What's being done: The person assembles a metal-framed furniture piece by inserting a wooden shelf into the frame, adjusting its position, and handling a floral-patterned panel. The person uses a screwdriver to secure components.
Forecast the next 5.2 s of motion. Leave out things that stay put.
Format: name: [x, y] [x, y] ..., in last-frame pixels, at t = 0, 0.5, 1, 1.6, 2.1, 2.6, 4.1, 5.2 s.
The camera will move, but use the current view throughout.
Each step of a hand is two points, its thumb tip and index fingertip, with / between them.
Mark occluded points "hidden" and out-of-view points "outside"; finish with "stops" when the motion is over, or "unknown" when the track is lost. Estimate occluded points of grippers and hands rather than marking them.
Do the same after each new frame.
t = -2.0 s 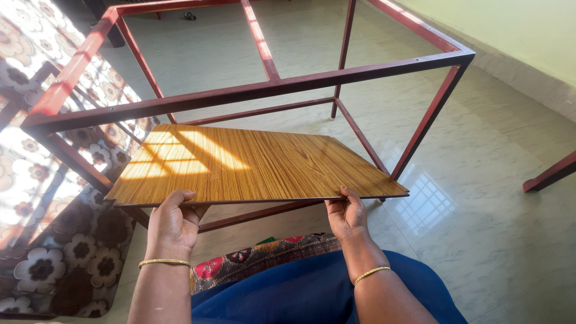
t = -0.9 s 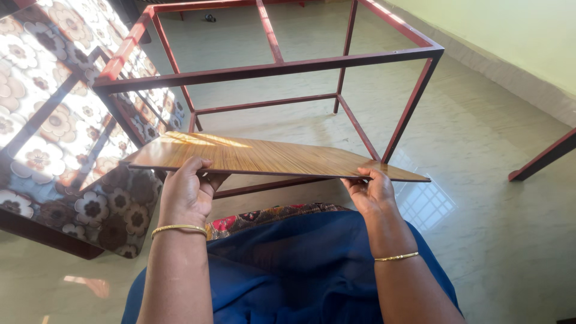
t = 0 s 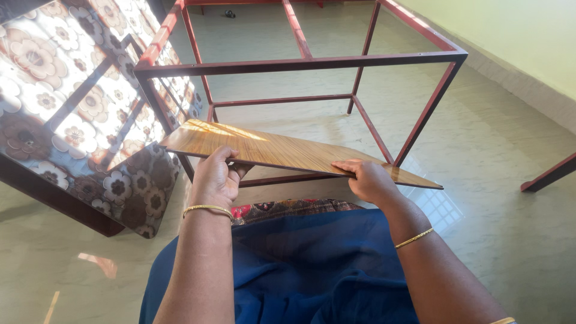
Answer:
wood-grain shelf board: [288, 154] [284, 161] [285, 164] [274, 143] [266, 124] [255, 116] [288, 139] [293, 140]
left hand: [233, 150]/[232, 143] [221, 150]/[222, 146] [213, 154]/[216, 150] [194, 152]/[197, 139] [200, 139]/[204, 127] [225, 143]/[221, 130] [225, 174]/[227, 172] [218, 167]/[221, 162]
right hand: [354, 182]/[333, 162] [363, 184]/[333, 170] [359, 189]/[335, 171] [356, 189]/[337, 165] [345, 172]/[330, 153] [337, 151]/[325, 134] [330, 165]/[318, 154] [329, 162]/[315, 153]

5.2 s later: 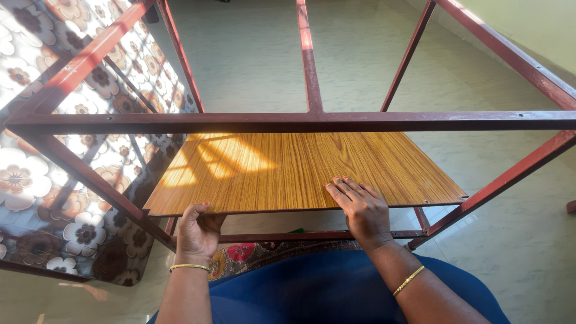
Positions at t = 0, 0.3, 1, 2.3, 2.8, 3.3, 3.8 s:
wood-grain shelf board: [301, 167] [300, 165] [295, 161] [291, 160] [291, 160] stops
left hand: [205, 203]/[209, 194] [206, 200]/[211, 192] [188, 201]/[185, 201] [173, 201]/[178, 202] [181, 202]/[177, 200] [186, 206]/[188, 205] [193, 215]/[198, 227]
right hand: [348, 196]/[330, 183] [340, 201]/[325, 186] [338, 198]/[321, 185] [350, 199]/[333, 186] [355, 198]/[337, 182] [361, 200]/[341, 183] [361, 211]/[339, 188]

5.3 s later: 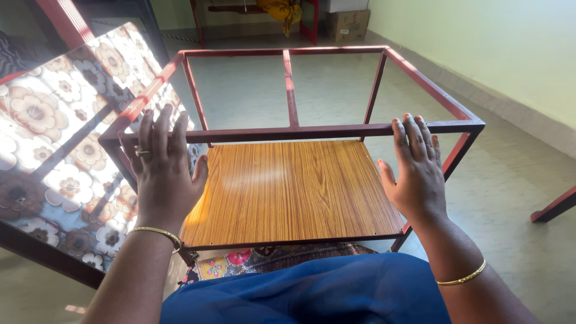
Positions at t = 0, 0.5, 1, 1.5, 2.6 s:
red metal table frame: [294, 133] [292, 120] [297, 122] [300, 125] [320, 140]
left hand: [204, 158]/[184, 115] [214, 176]/[191, 107] [211, 175]/[192, 113] [206, 165]/[195, 119] [226, 245]/[234, 220]
right hand: [380, 160]/[397, 119] [363, 163]/[387, 109] [368, 164]/[395, 107] [365, 162]/[398, 110] [321, 245]/[320, 223]

